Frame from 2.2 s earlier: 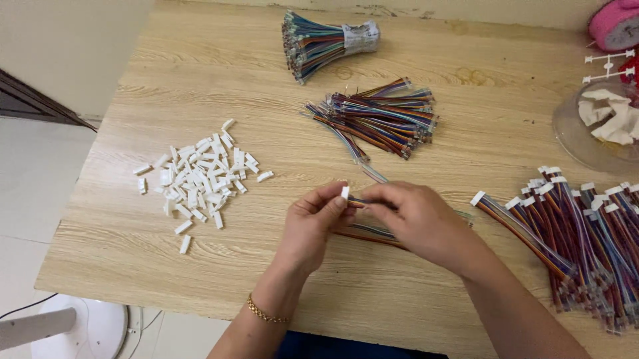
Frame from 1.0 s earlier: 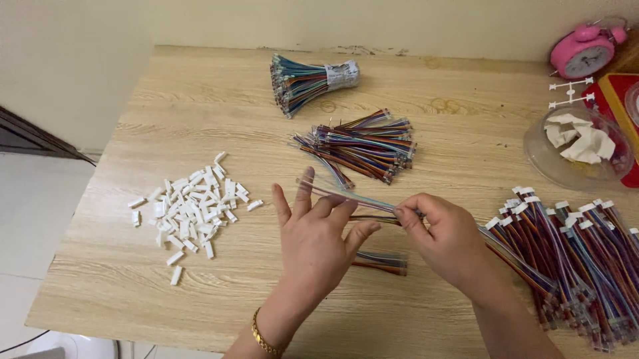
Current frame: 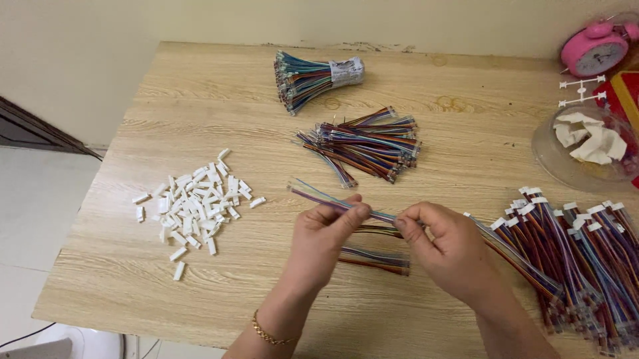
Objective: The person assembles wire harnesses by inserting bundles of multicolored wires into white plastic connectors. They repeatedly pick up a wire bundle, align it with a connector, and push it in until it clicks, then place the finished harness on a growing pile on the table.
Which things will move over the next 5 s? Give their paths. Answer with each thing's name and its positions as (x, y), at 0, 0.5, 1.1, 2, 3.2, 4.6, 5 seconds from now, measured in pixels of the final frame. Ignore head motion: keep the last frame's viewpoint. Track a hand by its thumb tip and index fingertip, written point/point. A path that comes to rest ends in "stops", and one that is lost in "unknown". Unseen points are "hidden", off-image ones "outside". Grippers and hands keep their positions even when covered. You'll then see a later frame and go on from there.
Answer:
multicolored wire harness with white connector: (354, 216) (372, 220) (368, 223) (372, 234) (375, 237) (377, 247) (384, 253)
left hand: (362, 210)/(366, 212) (334, 206)/(340, 210) (362, 213)/(367, 212) (355, 213)/(362, 217) (359, 216)/(365, 218) (357, 214)/(359, 216) (343, 201)/(359, 217)
right hand: (398, 223)/(403, 227) (415, 218)/(419, 224) (373, 220)/(373, 216) (380, 222)/(379, 227) (380, 220)/(381, 226) (368, 221)/(366, 220) (371, 216)/(373, 224)

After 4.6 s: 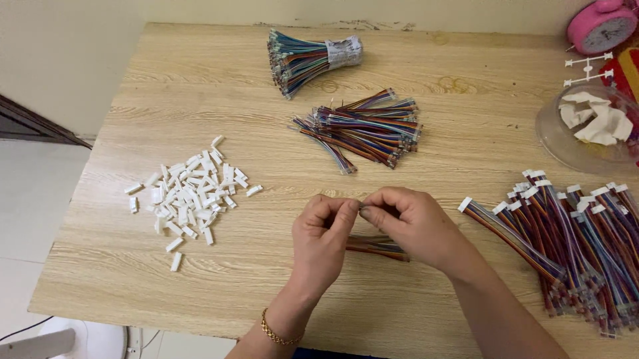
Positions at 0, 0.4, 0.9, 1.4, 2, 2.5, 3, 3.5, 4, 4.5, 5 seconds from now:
multicolored wire harness with white connector: (374, 237) (383, 243) (381, 242) (382, 234) (368, 221) (368, 222) (366, 222) (366, 223) (365, 220) stops
left hand: (354, 205)/(356, 207) (340, 191)/(357, 207) (350, 199)/(354, 205) (342, 226)/(346, 222) (341, 207)/(350, 206) (342, 208)/(351, 208) (342, 208)/(351, 210) (344, 211)/(353, 211) (348, 213)/(354, 210) (353, 218)/(361, 214) (357, 217)/(362, 215)
right hand: (366, 211)/(364, 210) (369, 205)/(371, 214) (363, 207)/(363, 211) (368, 200)/(368, 205) (366, 215)/(368, 218) (367, 217)/(372, 219) (368, 216)/(369, 218) (368, 218)/(370, 220) (369, 219)/(375, 220) stops

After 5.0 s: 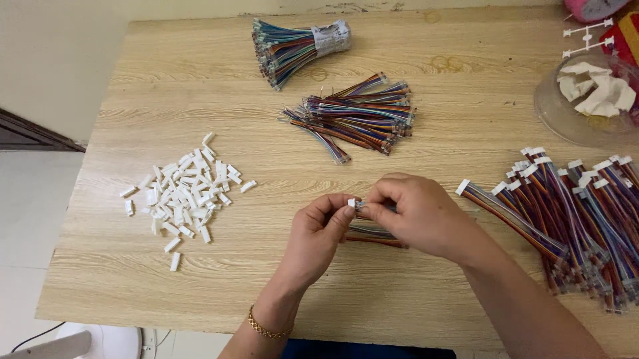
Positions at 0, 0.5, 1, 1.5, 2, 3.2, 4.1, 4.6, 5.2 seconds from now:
multicolored wire harness with white connector: (363, 208) (365, 212) (365, 212) (373, 211) (371, 206) (379, 212) (368, 213) (364, 213) (364, 218)
multicolored wire bundle: hidden hidden hidden hidden hidden hidden hidden (366, 100) (381, 104)
left hand: (352, 208)/(358, 205) (350, 212)/(358, 209) (353, 214)/(360, 212) (342, 201)/(352, 194) (338, 198)/(347, 190) (349, 213)/(354, 206) (317, 208)/(314, 199) (327, 213)/(323, 200) (335, 216)/(333, 203)
right hand: (358, 213)/(370, 211) (367, 217)/(374, 217) (365, 218)/(371, 217) (361, 216)/(367, 205) (365, 207)/(373, 202) (359, 218)/(365, 215) (408, 100)/(413, 92) (393, 111)/(405, 97) (430, 92)/(438, 71)

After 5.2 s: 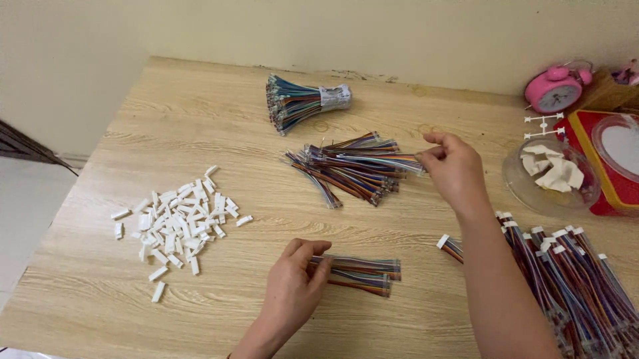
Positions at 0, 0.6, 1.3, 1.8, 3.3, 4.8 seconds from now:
multicolored wire bundle: (377, 160) (322, 227) (312, 213) (339, 224) (367, 237) (377, 242)
left hand: (329, 260)/(327, 247) (364, 240)/(366, 212) (339, 234)/(343, 238) (315, 216)/(322, 221) (336, 235)/(342, 229) (332, 234)/(343, 237)
right hand: (421, 155)/(428, 139) (381, 225)/(375, 214) (352, 245)/(352, 245) (384, 254)/(386, 258) (352, 243)/(350, 247) (352, 249)/(352, 254)

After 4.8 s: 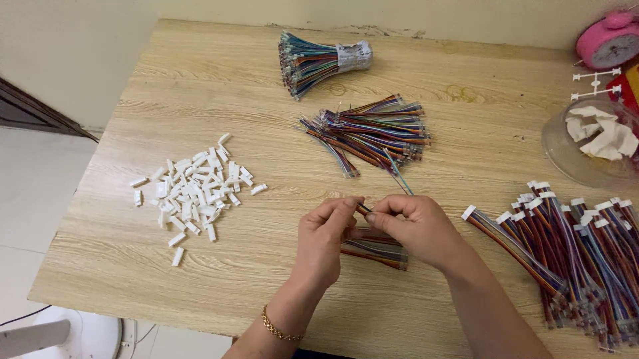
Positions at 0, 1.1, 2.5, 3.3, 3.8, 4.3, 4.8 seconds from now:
multicolored wire bundle: (397, 209) (383, 200) (398, 210) (404, 213) (408, 213) (417, 211) (418, 213)
white plastic connector: (259, 188) hidden (342, 201) (349, 206) (350, 206) stops
left hand: (350, 201)/(362, 204) (274, 190)/(269, 184) (337, 203)/(343, 187) (343, 207)/(351, 192) (347, 212)/(352, 195) stops
right hand: (372, 217)/(371, 222) (364, 206)/(362, 211) (372, 212)/(370, 219) (372, 219)/(375, 226) (372, 221)/(376, 228) stops

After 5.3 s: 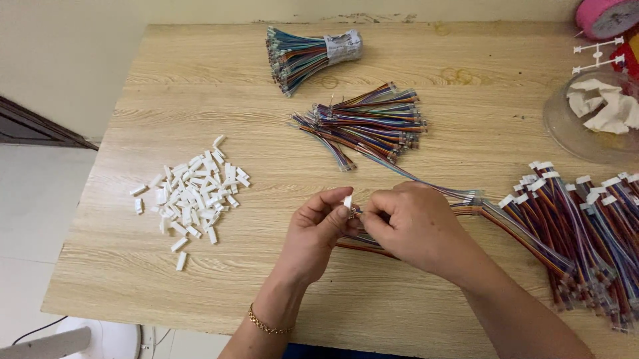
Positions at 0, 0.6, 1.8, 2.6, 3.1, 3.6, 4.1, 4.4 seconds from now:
multicolored wire bundle: (417, 202) (415, 205) (412, 202) (402, 201) (387, 202) (398, 202) (397, 202) (405, 198)
right hand: (368, 218)/(375, 221) (366, 213)/(369, 213) (364, 216)/(370, 220) (364, 217)/(369, 222) (366, 208)/(363, 213) (365, 210)/(369, 215) (359, 206)/(364, 214) (359, 205)/(365, 205)

